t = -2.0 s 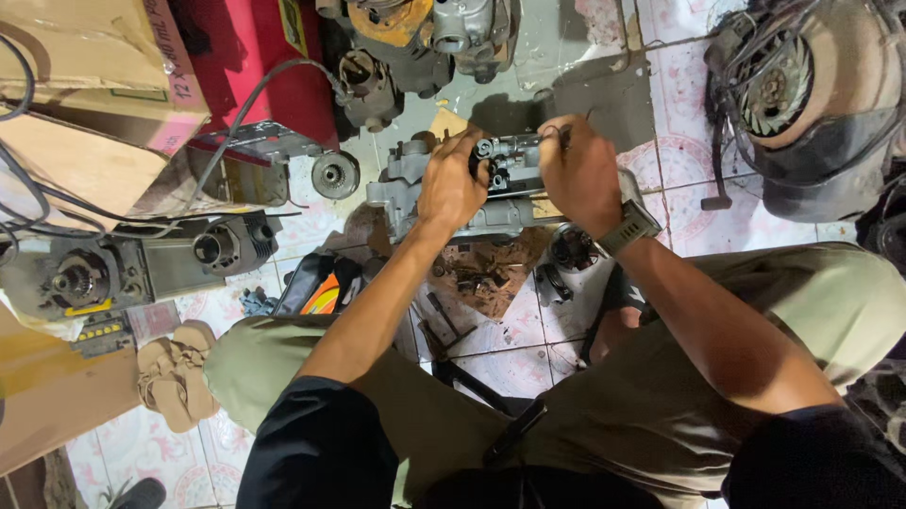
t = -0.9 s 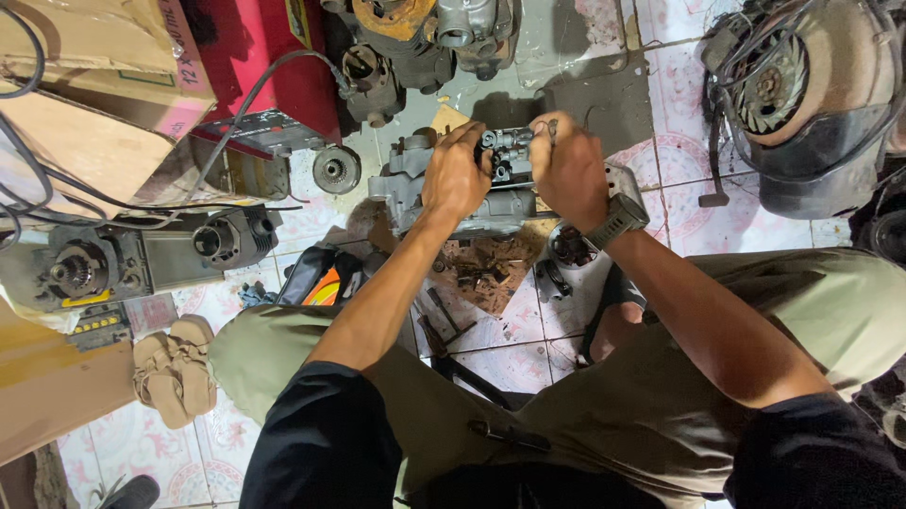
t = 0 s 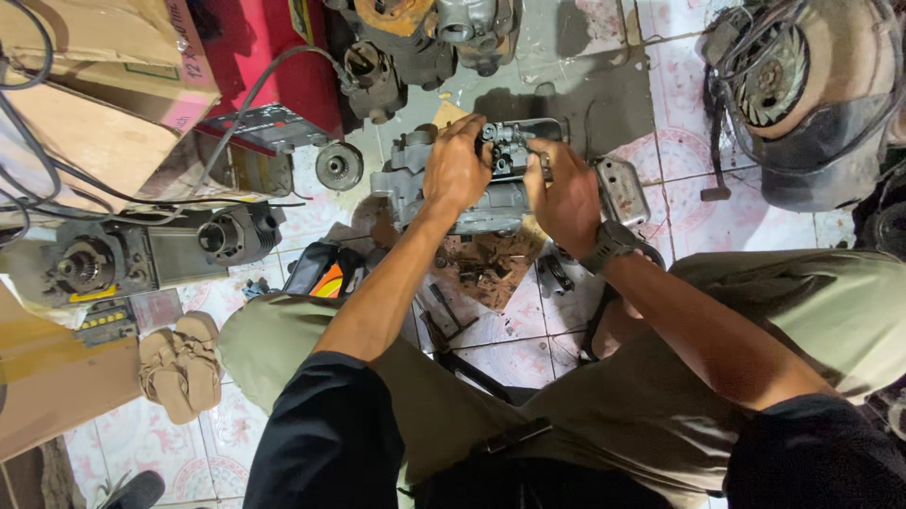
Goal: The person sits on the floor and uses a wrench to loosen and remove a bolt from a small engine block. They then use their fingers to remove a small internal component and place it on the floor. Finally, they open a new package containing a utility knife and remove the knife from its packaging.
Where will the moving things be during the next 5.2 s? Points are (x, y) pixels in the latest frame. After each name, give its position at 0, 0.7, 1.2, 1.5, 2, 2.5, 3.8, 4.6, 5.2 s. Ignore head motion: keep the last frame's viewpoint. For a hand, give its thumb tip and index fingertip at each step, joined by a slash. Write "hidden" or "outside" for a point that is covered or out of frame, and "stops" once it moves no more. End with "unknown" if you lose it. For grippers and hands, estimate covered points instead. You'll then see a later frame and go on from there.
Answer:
silver metal wrench: (529, 150) (517, 152) (517, 154) (518, 154) (539, 144) (530, 129) (523, 129) (520, 154) (526, 154)
right hand: (535, 155)/(529, 145) (517, 194)/(517, 166) (512, 215)/(512, 178) (513, 210)/(512, 178) (548, 157)/(539, 140) (543, 125)/(536, 124) (538, 133)/(523, 131) (519, 218)/(514, 184) (520, 208)/(522, 180)

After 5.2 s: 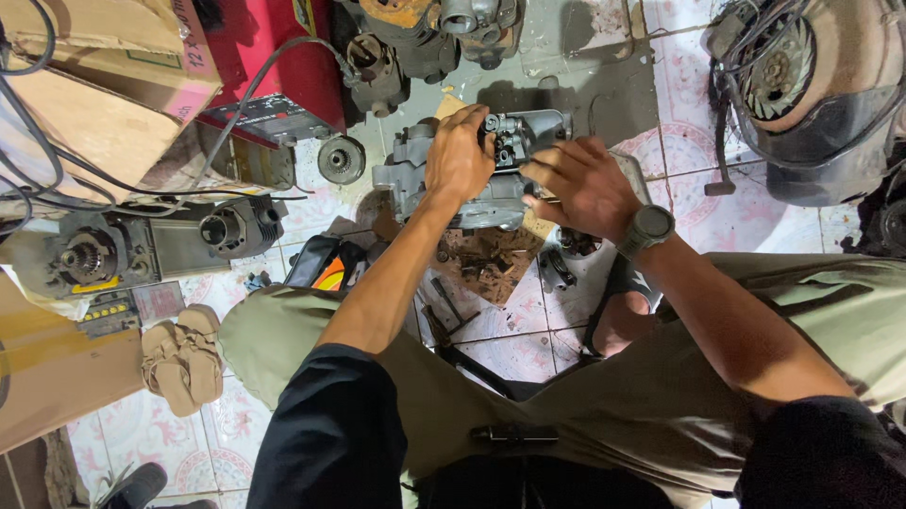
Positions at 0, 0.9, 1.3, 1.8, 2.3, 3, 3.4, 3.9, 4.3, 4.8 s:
silver metal wrench: (528, 143) (529, 118) (525, 112) (529, 138) (523, 144) (533, 140) (537, 134) (531, 112) (528, 122) (522, 142)
right hand: (522, 198)/(523, 169) (542, 113)/(528, 109) (538, 104)/(525, 101) (533, 158)/(523, 142) (522, 206)/(516, 175) (527, 194)/(524, 167) (538, 155)/(529, 134) (547, 106)/(536, 115) (539, 127)/(524, 120) (520, 205)/(515, 169)

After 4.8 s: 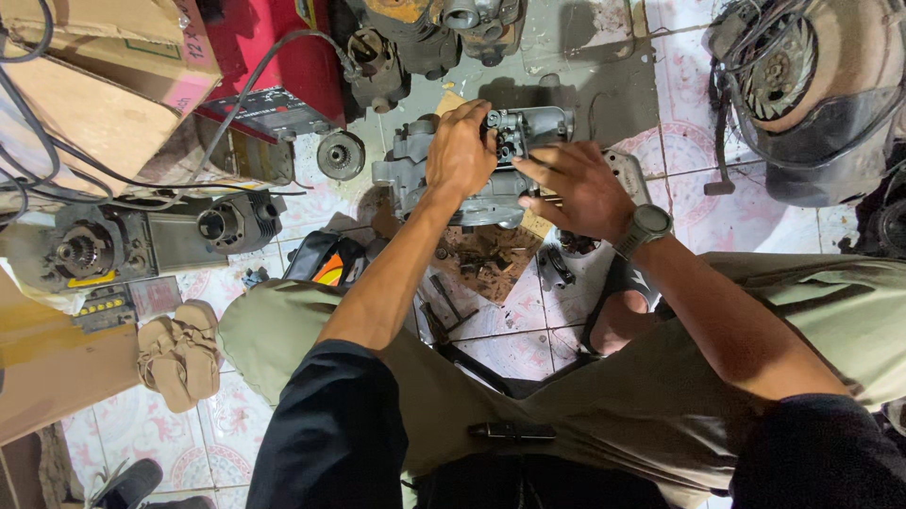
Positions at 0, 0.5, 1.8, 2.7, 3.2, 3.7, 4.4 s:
silver metal wrench: (524, 139) (527, 138) (531, 108) (524, 139) (538, 140) (539, 123) (533, 124)
right hand: (521, 201)/(516, 165) (525, 201)/(523, 168) (547, 105)/(529, 97) (524, 203)/(514, 170) (538, 175)/(530, 151) (554, 135)/(542, 116) (538, 135)/(526, 115)

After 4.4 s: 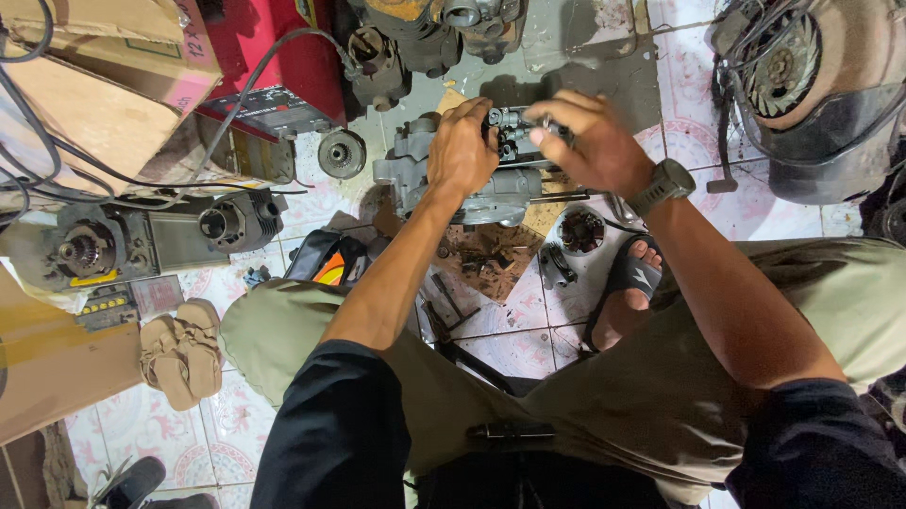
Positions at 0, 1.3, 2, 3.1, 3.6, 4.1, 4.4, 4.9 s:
silver metal wrench: (534, 123) (541, 129) (534, 105) (526, 140) (539, 138) (542, 113) (538, 103) (531, 113)
right hand: (539, 134)/(527, 114) (551, 151)/(543, 131) (547, 98)/(528, 87) (523, 205)/(522, 175) (533, 175)/(533, 153) (555, 115)/(543, 104) (552, 93)/(539, 121) (535, 115)/(524, 105)

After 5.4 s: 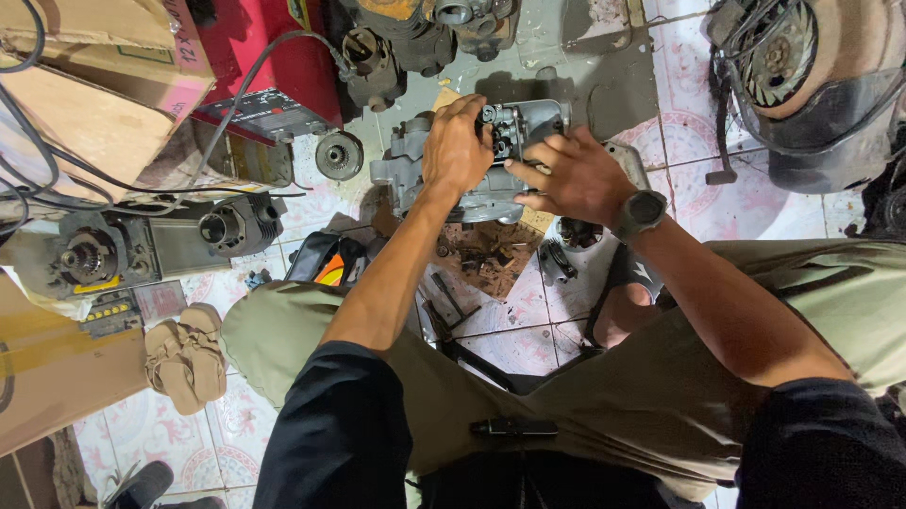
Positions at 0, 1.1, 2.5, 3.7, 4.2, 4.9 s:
silver metal wrench: (518, 137) (491, 151) (554, 102) (552, 100) (550, 103) (550, 107)
left hand: (486, 129)/(483, 101) (488, 123)/(492, 97) (504, 122)/(513, 108) stops
right hand: (515, 199)/(516, 169) (495, 224)/(481, 217) (614, 73)/(593, 85) (607, 69)/(575, 90) (604, 83)/(591, 83) (568, 110)/(560, 108)

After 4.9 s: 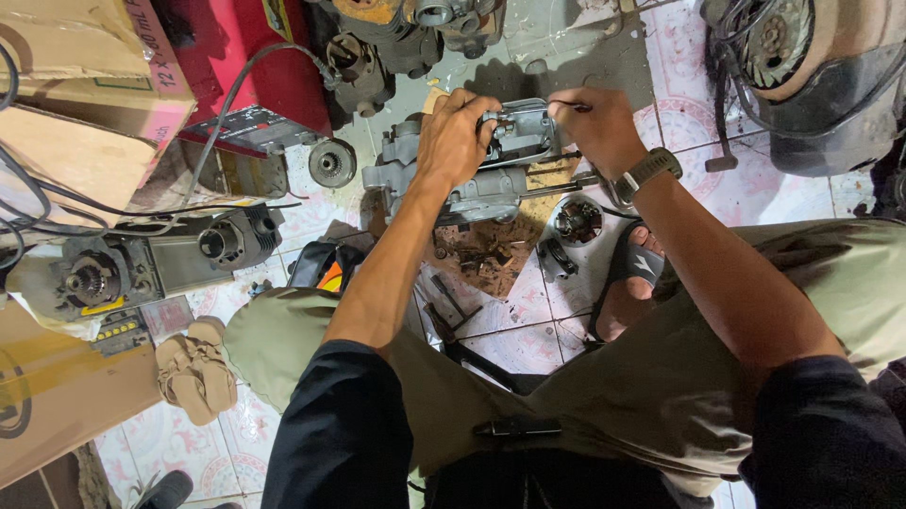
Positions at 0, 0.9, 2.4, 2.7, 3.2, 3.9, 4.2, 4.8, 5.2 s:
right hand: (554, 108)/(546, 106) (555, 106)/(550, 102) (551, 109)/(549, 104) (546, 101)/(553, 106) (544, 111)/(537, 105) (543, 106)/(560, 123) (549, 102)/(557, 120) (547, 109)/(542, 111) (547, 115)/(539, 106)

